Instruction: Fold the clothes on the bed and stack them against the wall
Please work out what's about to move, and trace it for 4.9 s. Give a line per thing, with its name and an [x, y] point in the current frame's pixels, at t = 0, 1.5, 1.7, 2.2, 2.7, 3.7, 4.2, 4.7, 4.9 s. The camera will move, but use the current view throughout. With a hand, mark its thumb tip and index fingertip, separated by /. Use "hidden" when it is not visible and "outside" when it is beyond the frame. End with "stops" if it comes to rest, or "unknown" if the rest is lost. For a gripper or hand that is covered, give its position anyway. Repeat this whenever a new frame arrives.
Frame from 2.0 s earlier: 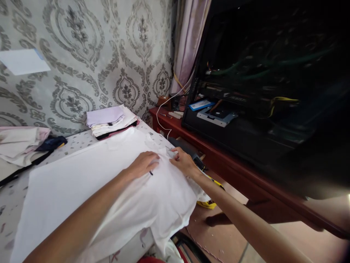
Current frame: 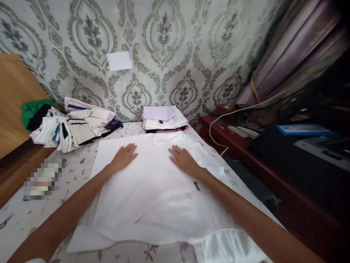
white T-shirt: [156, 188] [150, 179] [150, 179] [150, 179] [151, 180] [146, 179] [152, 180] [153, 182] [155, 179]
left hand: [137, 155]/[138, 147] [100, 147]/[99, 145] [103, 145]/[101, 142] [103, 139]/[106, 135] [96, 155]/[96, 154] [94, 155]/[94, 154] [91, 156]/[95, 153] [99, 146]/[98, 144] [102, 145]/[101, 142]
right hand: [171, 157]/[169, 150] [73, 238]/[72, 245] [79, 199]/[84, 209] [78, 214]/[78, 229] [102, 197]/[100, 198] [67, 243]/[68, 258] [109, 169]/[108, 164] [114, 157]/[115, 153] [116, 151]/[118, 147]

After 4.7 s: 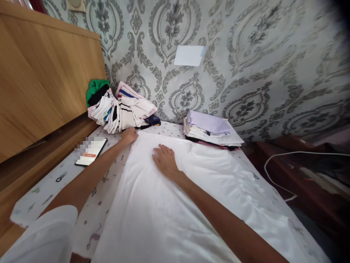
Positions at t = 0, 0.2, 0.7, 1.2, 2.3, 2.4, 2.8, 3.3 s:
white T-shirt: [189, 197] [191, 195] [190, 192] [189, 193] [187, 198] [188, 194] [189, 196] [193, 212]
left hand: [137, 136]/[136, 134] [139, 136]/[139, 133] [146, 132]/[144, 129] [145, 130]/[141, 130] [139, 132]/[140, 132] [139, 132]/[140, 131] [142, 149]/[144, 144] [151, 237]/[157, 226]
right hand: [154, 155]/[154, 150] [156, 149]/[156, 144] [158, 148]/[159, 143] unknown

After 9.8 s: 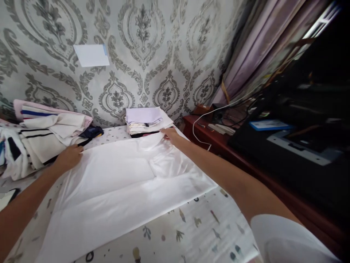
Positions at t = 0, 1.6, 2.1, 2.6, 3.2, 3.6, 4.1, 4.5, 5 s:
white T-shirt: [129, 179] [130, 187] [139, 185] [132, 185] [130, 190] [131, 189] [131, 192] [131, 190] [139, 183]

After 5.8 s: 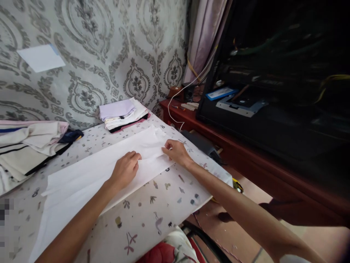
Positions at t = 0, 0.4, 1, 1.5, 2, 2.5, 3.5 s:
white T-shirt: [112, 172] [112, 175] [115, 168] [117, 167] [117, 166] [118, 163] [119, 166]
left hand: [133, 161]/[141, 163] [138, 141]/[142, 140] [150, 130]/[156, 128] [150, 130]/[156, 131] [154, 127]/[156, 126] [171, 150]/[177, 150] [160, 150]/[162, 150]
right hand: [164, 150]/[166, 151] [151, 157]/[149, 148] [162, 132]/[157, 132] [158, 127]/[153, 127] [168, 123]/[161, 122] [183, 145]/[178, 147] [182, 152]/[179, 149]

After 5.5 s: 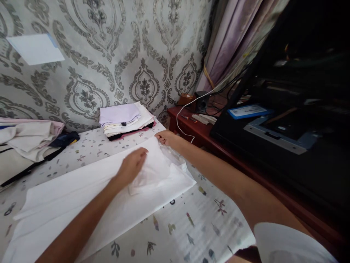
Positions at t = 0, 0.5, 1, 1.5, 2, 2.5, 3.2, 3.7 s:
white T-shirt: [109, 196] [111, 193] [104, 197] [103, 193] [103, 197] [116, 190] [120, 189] [122, 190]
left hand: [143, 157]/[147, 155] [123, 148]/[124, 150] [139, 159]/[141, 151] [166, 183]/[168, 169] [159, 192]/[156, 171] [117, 193]/[123, 184] [120, 178]/[121, 172] [70, 191]/[70, 190]
right hand: [153, 133]/[152, 136] [154, 132]/[154, 135] [160, 139]/[159, 138] [192, 180]/[186, 172] [147, 161]/[143, 155] [137, 159]/[136, 151] [117, 168]/[116, 168] [118, 164]/[118, 168]

